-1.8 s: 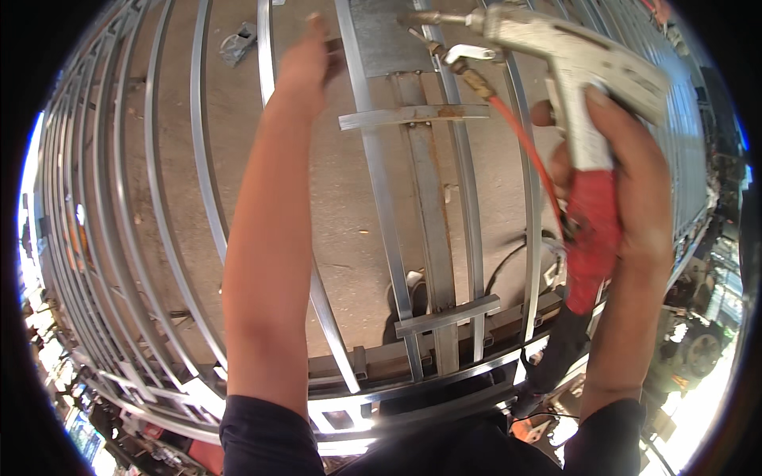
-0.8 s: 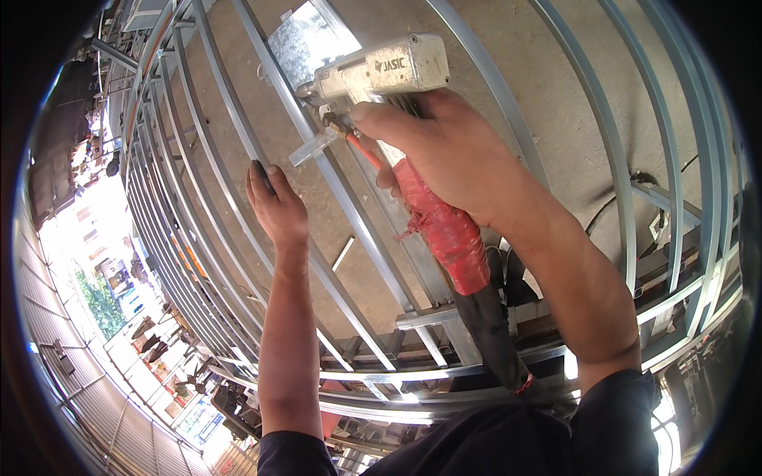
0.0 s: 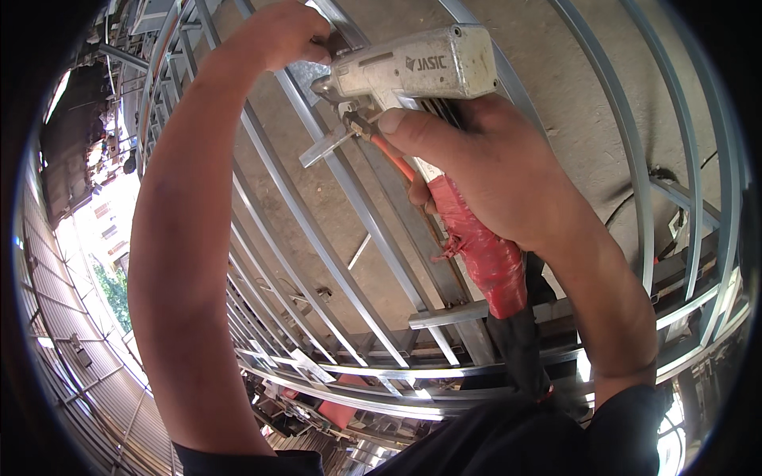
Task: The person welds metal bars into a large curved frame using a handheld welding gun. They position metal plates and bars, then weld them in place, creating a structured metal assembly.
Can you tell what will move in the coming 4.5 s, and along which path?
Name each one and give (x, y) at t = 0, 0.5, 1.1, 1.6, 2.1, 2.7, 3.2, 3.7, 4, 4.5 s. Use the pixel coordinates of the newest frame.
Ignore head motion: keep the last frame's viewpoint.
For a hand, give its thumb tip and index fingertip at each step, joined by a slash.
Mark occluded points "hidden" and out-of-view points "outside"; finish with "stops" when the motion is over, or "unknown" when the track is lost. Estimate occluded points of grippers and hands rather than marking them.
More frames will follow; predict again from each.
white welding gun with red taped handle: (417, 137) (407, 144) (391, 140) (390, 140) (388, 136) (389, 137) (449, 116) (678, 291) (665, 371) (589, 419)
metal spacer jig with two crossbars: (419, 232) (419, 232) (419, 232) (419, 232) (419, 232) (419, 232) (419, 232) (419, 232) (421, 247) (337, 425)
left hand: (315, 53)/(309, 42) (315, 57)/(304, 45) (323, 60)/(315, 45) (320, 59)/(313, 45) (313, 59)/(307, 46) (313, 53)/(309, 44) (239, 40)/(237, 34) (452, 233)/(386, 200) (448, 232)/(398, 203) (346, 410)/(327, 392)
right hand: (389, 125)/(388, 126) (376, 148)/(384, 150) (360, 132)/(370, 133) (355, 133)/(364, 128) (349, 126)/(364, 127) (346, 126)/(365, 131) (393, 93)/(422, 114) (670, 308)/(657, 268) (652, 391)/(663, 354) (569, 426)/(579, 403)

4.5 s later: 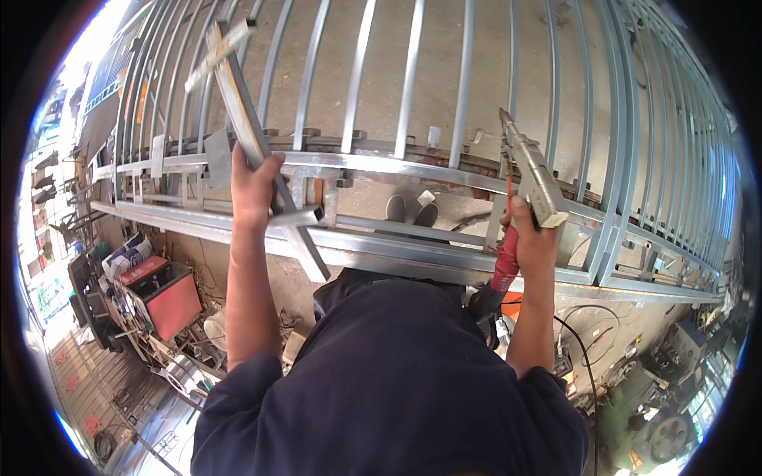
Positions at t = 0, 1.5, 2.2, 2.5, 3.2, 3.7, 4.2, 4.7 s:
white welding gun with red taped handle: (527, 202) (363, 173) (338, 171) stops
metal spacer jig with two crossbars: (260, 161) (176, 185) (166, 156) (194, 121) (275, 71) (277, 70) (278, 63) (272, 57)
rectangular galvanized metal plate: (219, 158) (219, 158) (220, 159) (221, 157) (258, 45) outside outside outside
left hand: (279, 153)/(260, 140) (189, 187)/(183, 172) (177, 158)/(175, 144) (202, 116)/(197, 100) (282, 73)/(267, 56) (283, 77)/(271, 60) (279, 81)/(271, 65) (273, 80)/(262, 63)
right hand: (514, 197)/(515, 193) (355, 185)/(386, 154) (247, 175)/(263, 173) (265, 179)/(273, 177) (321, 108)/(333, 94) outside outside outside

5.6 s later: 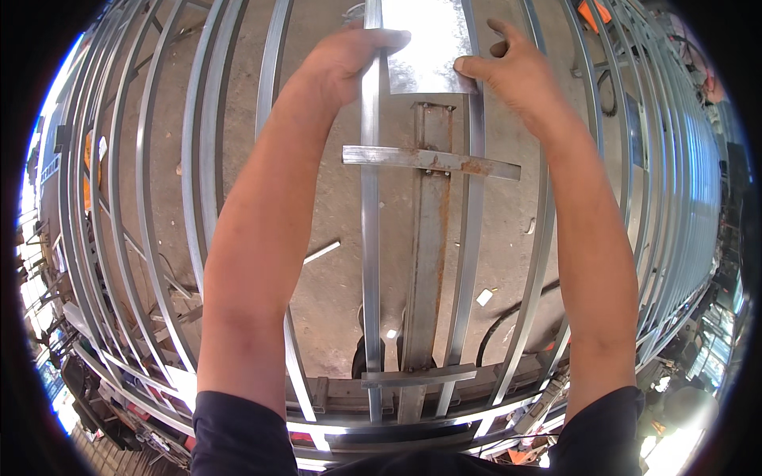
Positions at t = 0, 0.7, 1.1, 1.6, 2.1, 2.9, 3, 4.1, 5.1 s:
rectangular galvanized metal plate: (429, 43) (418, 57) (415, 54) (419, 56) (420, 55) (418, 54) (417, 53) (387, 40) (395, 47)
left hand: (407, 32)/(400, 32) (398, 43)/(401, 49) (397, 42)/(401, 48) (395, 47)/(399, 52) (395, 48)/(396, 54) (396, 46)/(398, 50) (395, 46)/(397, 51) (372, 32)/(372, 44) (374, 39)/(376, 40)
right hand: (458, 67)/(483, 38) (441, 78)/(445, 66) (439, 80)/(440, 70) (442, 82)/(434, 69) (441, 80)/(436, 72) (438, 81)/(437, 75) (438, 81)/(437, 75) (569, 420)/(590, 402) outside

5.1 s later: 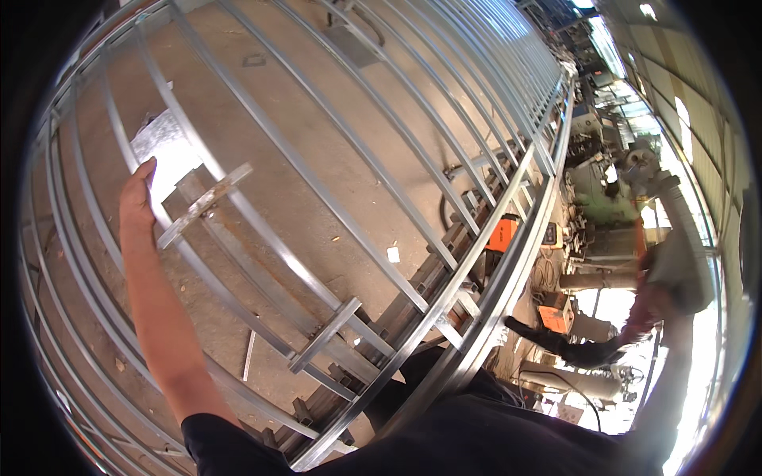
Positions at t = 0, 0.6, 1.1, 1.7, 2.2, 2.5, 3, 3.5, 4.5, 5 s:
white welding gun with red taped handle: (673, 262) (248, 52) (224, 130) (220, 140) (214, 149) (215, 148) (223, 144) (234, 137) (272, 182) (264, 190)
left hand: (152, 159)/(156, 157) (157, 161)/(161, 163) (154, 161)/(160, 163) (152, 163)/(161, 162) (153, 162)/(161, 164) (152, 166)/(163, 163) (153, 162)/(164, 160) (157, 159)/(165, 159) (148, 167)/(152, 172) (92, 171)/(93, 179)
right hand: (648, 289)/(645, 278) (188, 36)/(184, 70) (196, 110)/(193, 136) (190, 125)/(190, 141) (183, 137)/(188, 147) (183, 136)/(189, 151) (187, 136)/(191, 147) (195, 127)/(198, 142) (250, 174)/(248, 186) (239, 192)/(237, 197)

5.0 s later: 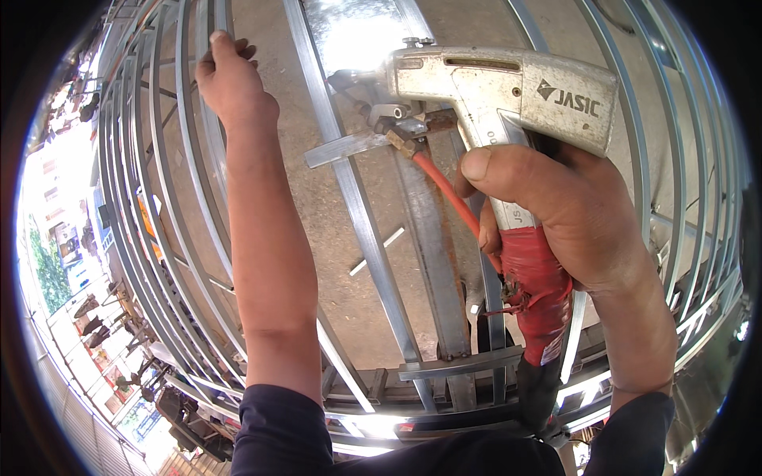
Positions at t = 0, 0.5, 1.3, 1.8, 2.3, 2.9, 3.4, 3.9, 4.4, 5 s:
white welding gun with red taped handle: (502, 152) (496, 155) (509, 153) (590, 163) hidden outside outside outside outside (319, 68)
left hand: (222, 34)/(230, 42) (187, 55)/(198, 59) (195, 50)/(206, 54) (209, 38)/(213, 41) (374, 13)/(371, 1) outside/(357, 6) outside outside outside outside
right hand: (475, 166)/(462, 160) (462, 156)/(458, 160) (469, 153)/(479, 176) (560, 139)/(549, 133) unknown

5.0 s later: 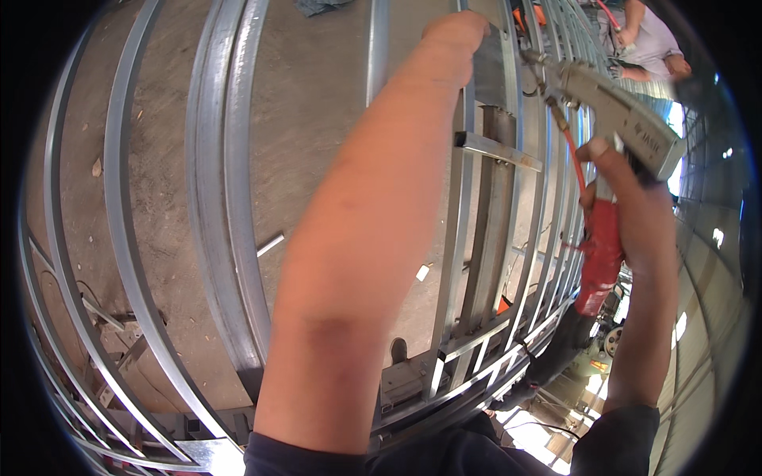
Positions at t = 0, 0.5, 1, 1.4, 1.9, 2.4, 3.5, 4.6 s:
white welding gun with red taped handle: (607, 155) (587, 206) (580, 208) (576, 203) (578, 205) (581, 212) (597, 362) (531, 378)
left hand: (488, 28)/(472, 35) (492, 52)/(479, 53) (485, 71)/(467, 63) (481, 70)/(465, 68) (493, 72)/(472, 68) (490, 71)/(470, 68) (462, 19)/(436, 9) (536, 441)/(541, 439)
right hand: (595, 137)/(595, 138) (568, 198)/(572, 186) (556, 198)/(563, 193) (552, 195)/(560, 191) (555, 199)/(562, 198) (557, 208)/(562, 203) (587, 371)/(594, 344) (529, 390)/(528, 364)

